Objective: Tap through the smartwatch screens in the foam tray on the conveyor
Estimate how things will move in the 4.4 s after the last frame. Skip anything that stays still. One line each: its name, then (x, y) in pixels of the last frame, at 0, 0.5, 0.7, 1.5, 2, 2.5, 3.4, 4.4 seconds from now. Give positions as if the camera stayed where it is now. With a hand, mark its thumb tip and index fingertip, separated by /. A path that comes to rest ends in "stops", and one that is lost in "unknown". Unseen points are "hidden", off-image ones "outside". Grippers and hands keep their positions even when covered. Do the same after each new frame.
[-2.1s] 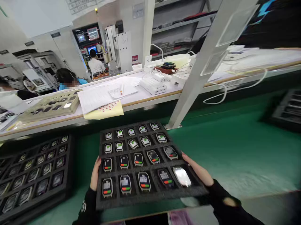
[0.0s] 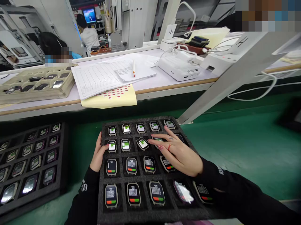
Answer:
right hand: (161, 146)/(148, 142) (167, 147)/(154, 146) (167, 147)/(155, 146) (151, 149)/(139, 146) (134, 150)/(125, 149) (132, 149)/(124, 144) (138, 151)/(129, 148) (149, 145)/(137, 143)

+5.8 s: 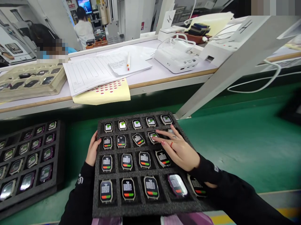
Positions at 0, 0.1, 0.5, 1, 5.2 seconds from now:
right hand: (163, 142)/(151, 139) (163, 141)/(151, 139) (176, 120)/(164, 119) (176, 119)/(164, 119) (107, 132)/(104, 129)

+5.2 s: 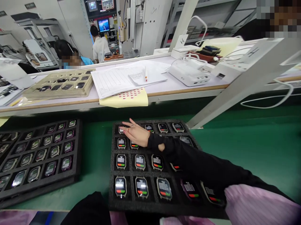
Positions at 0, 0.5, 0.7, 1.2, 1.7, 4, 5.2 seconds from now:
right hand: (124, 131)/(119, 129) (158, 122)/(147, 122) (182, 123)/(170, 122) (192, 133)/(186, 127) (190, 131)/(181, 122) (164, 131)/(154, 128) (131, 133)/(125, 130)

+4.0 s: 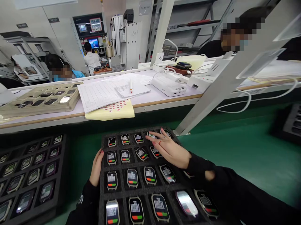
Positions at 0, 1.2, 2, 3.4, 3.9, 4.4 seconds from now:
right hand: (154, 143)/(144, 140) (120, 147)/(115, 144) (137, 150)/(128, 142) (146, 144)/(139, 141) (146, 144)/(139, 141) (147, 147)/(137, 140)

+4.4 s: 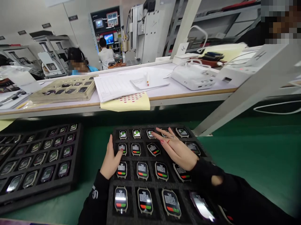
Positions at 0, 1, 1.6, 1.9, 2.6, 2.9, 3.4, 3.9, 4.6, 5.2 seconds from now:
left hand: (120, 147)/(110, 136) (123, 149)/(113, 135) (119, 145)/(112, 135) (118, 144)/(111, 135) (116, 142)/(113, 136) stops
right hand: (160, 141)/(149, 133) (149, 156)/(137, 149) (169, 151)/(155, 153) (172, 148)/(158, 149) (174, 151)/(160, 145) (193, 151)/(175, 145) (192, 150)/(175, 147) (221, 158)/(204, 145) (224, 159)/(207, 147) (244, 189)/(222, 169)

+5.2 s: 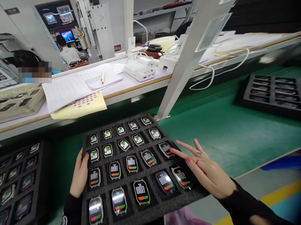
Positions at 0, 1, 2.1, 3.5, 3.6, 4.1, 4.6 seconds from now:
black foam tray of lit smartwatches: (130, 160) (131, 160) (130, 161) (129, 158) (125, 151) (118, 133) (118, 133)
left hand: (87, 151)/(85, 146) (90, 162)/(80, 151) (94, 176)/(79, 154) (83, 171)/(84, 162) (84, 163)/(84, 156) (84, 146)/(84, 141) (84, 146)/(84, 141)
right hand: (186, 159)/(171, 148) (163, 173)/(146, 162) (129, 188)/(112, 175) (183, 160)/(175, 156) (176, 151)/(169, 150) (157, 130)/(151, 127) (161, 130)/(156, 122)

